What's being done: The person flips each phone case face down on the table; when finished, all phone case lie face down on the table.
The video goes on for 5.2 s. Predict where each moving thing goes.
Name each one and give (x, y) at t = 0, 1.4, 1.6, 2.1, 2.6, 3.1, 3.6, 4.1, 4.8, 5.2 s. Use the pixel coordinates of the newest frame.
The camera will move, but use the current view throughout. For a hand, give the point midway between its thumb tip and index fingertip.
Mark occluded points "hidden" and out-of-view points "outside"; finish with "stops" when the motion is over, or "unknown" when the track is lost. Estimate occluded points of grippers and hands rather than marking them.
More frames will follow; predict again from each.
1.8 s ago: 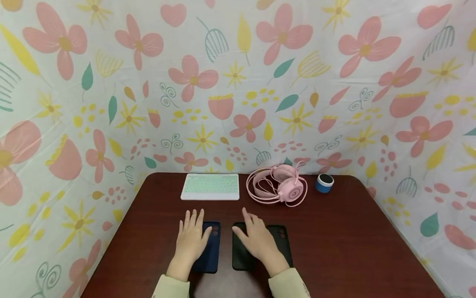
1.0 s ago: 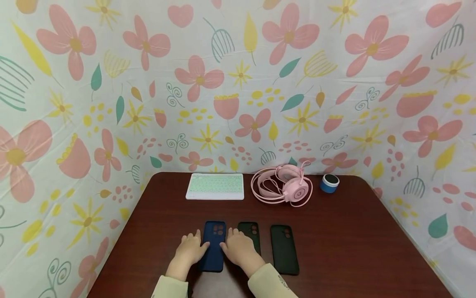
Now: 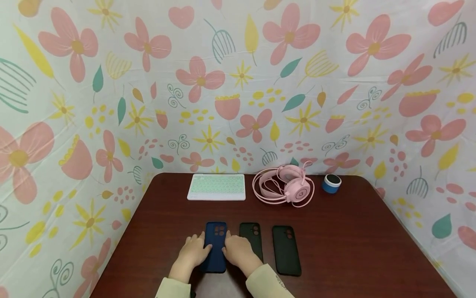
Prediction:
left hand: (216, 239) (214, 232) (215, 232) (218, 229) (218, 229) (217, 229) (219, 229) (223, 230) (219, 233) (219, 239)
right hand: (232, 241) (229, 239) (227, 239) (226, 239) (224, 239) (220, 240) (223, 235) (225, 226) stops

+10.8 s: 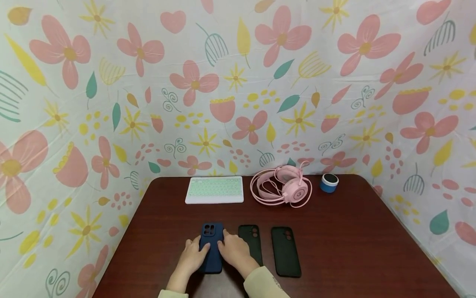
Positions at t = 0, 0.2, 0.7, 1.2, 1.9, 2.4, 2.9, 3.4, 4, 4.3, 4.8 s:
left hand: (213, 239) (214, 238) (240, 240) (245, 243) (252, 246) (250, 246) (250, 243) (251, 240) stops
right hand: (228, 236) (232, 233) (269, 227) (269, 235) (265, 239) (266, 240) (266, 240) (264, 240) (260, 241) stops

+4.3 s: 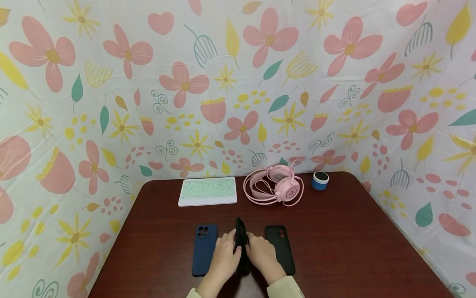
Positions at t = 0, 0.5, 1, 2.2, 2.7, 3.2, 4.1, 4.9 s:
left hand: (247, 238) (248, 238) (249, 238) (256, 242) (253, 243) (252, 247) (254, 249) (253, 244)
right hand: (253, 240) (252, 240) (252, 234) (252, 233) (253, 234) (255, 234) (258, 232) (258, 229)

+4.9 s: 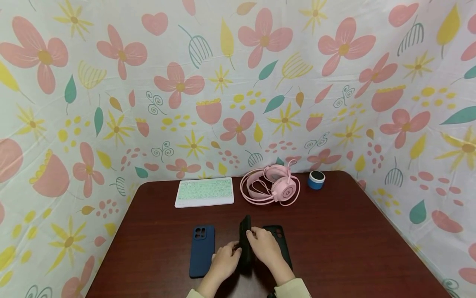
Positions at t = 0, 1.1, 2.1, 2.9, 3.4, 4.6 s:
left hand: (250, 245) (244, 242) (241, 241) (240, 245) (239, 248) (240, 249)
right hand: (255, 229) (257, 228) (256, 233) (255, 238) (254, 240) (253, 242)

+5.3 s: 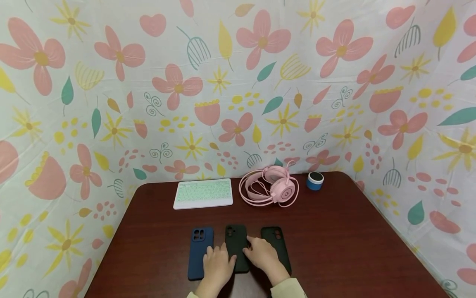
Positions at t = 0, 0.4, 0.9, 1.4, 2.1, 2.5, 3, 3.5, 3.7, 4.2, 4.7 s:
left hand: (239, 252) (241, 248) (261, 248) (270, 251) (275, 253) (274, 251) (273, 248) (273, 246) stops
right hand: (252, 245) (255, 241) (273, 236) (290, 239) (289, 244) (290, 244) (289, 243) (287, 244) (287, 244) (284, 242) (282, 242)

